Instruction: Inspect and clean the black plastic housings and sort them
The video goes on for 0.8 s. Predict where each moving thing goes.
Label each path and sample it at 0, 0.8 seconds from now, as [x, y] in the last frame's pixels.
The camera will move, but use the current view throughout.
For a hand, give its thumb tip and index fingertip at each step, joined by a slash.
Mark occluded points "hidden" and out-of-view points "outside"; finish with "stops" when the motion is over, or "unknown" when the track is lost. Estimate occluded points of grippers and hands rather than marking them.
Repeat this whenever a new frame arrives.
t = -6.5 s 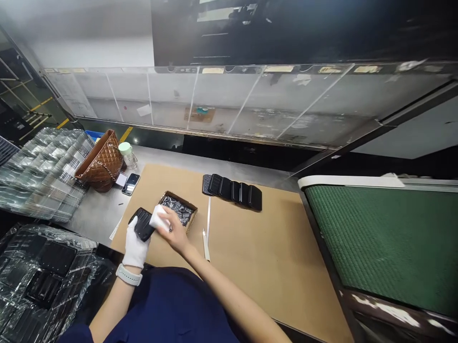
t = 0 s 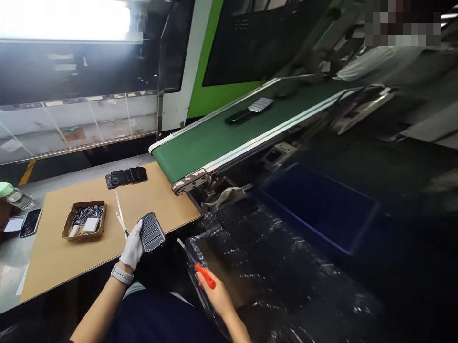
black ribbed plastic housing: [150, 232] [128, 215]
orange air blow gun: [205, 275] [222, 277]
left hand: [143, 221]/[149, 220] [121, 200]/[129, 199]
right hand: [196, 272]/[196, 272] [218, 271]/[220, 282]

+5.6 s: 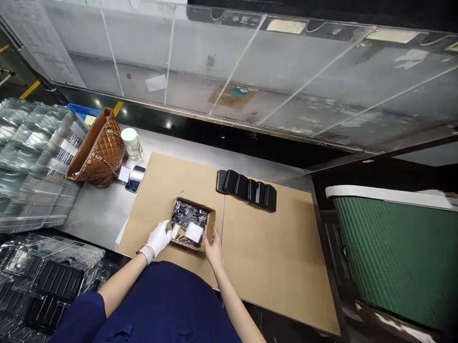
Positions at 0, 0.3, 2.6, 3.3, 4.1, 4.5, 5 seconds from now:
black ribbed plastic housing: hidden hidden hidden [393, 320] [275, 282] [270, 274] [256, 278]
small cardboard box of scraps: [191, 225] [186, 231] [183, 218] stops
left hand: [170, 232]/[168, 222] [165, 241]/[163, 229] unknown
right hand: [205, 234]/[212, 227] [189, 202]/[188, 197] unknown

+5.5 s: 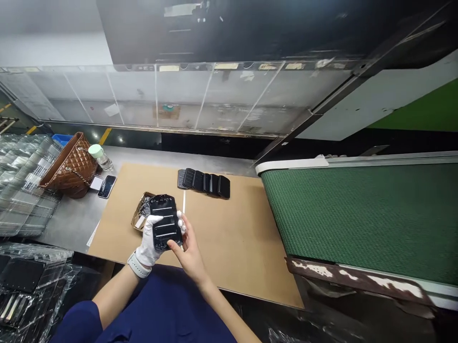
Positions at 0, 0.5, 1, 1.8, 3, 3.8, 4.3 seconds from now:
black ribbed plastic housing: [165, 222] [158, 226] [152, 224] [138, 218] [147, 233] [134, 223] [157, 224]
silver utility knife: [184, 246] [184, 246] [184, 246] [184, 246] hidden [184, 233] [186, 216]
left hand: [161, 216]/[175, 213] [156, 220]/[161, 214] unknown
right hand: [169, 238]/[179, 213] [159, 237]/[168, 212] [161, 231]/[159, 219] [146, 240]/[147, 239] [157, 231]/[161, 236] [187, 238]/[184, 234] [183, 216]/[178, 204]

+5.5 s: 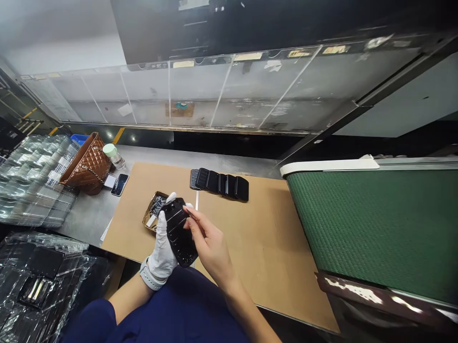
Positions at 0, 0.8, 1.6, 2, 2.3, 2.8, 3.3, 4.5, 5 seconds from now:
black ribbed plastic housing: [180, 232] [179, 232] [161, 230] [179, 229] [180, 230] [173, 230] [162, 230] hidden [149, 227]
silver utility knife: [193, 217] [206, 230] [208, 246] [208, 249] [208, 249] [208, 249] [207, 250] [200, 250] [200, 250]
left hand: [162, 211]/[178, 203] [163, 216]/[177, 203] [160, 206]/[172, 207] [184, 231]/[182, 229] [186, 232]/[188, 225] [164, 212]/[171, 211] [164, 234]/[162, 228] unknown
right hand: [188, 220]/[180, 207] [182, 221]/[173, 204] [209, 236]/[208, 229] [215, 238]/[214, 232] [212, 237]/[212, 231] [229, 257]/[231, 251] [210, 260]/[215, 253] [146, 225]/[147, 212] [146, 221]/[147, 210]

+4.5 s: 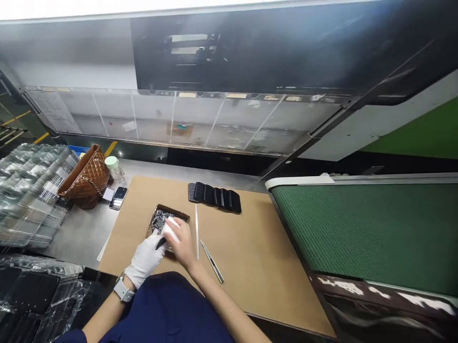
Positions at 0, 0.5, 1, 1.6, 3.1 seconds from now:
black ribbed plastic housing: hidden [161, 240] [157, 240] [151, 239] [146, 224]
white cleaning sponge: [170, 229] [167, 224] [161, 230] [158, 221] [162, 228]
right hand: [160, 238]/[159, 224] [161, 233]/[159, 221] [155, 234]/[154, 224] [151, 223]/[150, 211] [159, 230]/[163, 223]

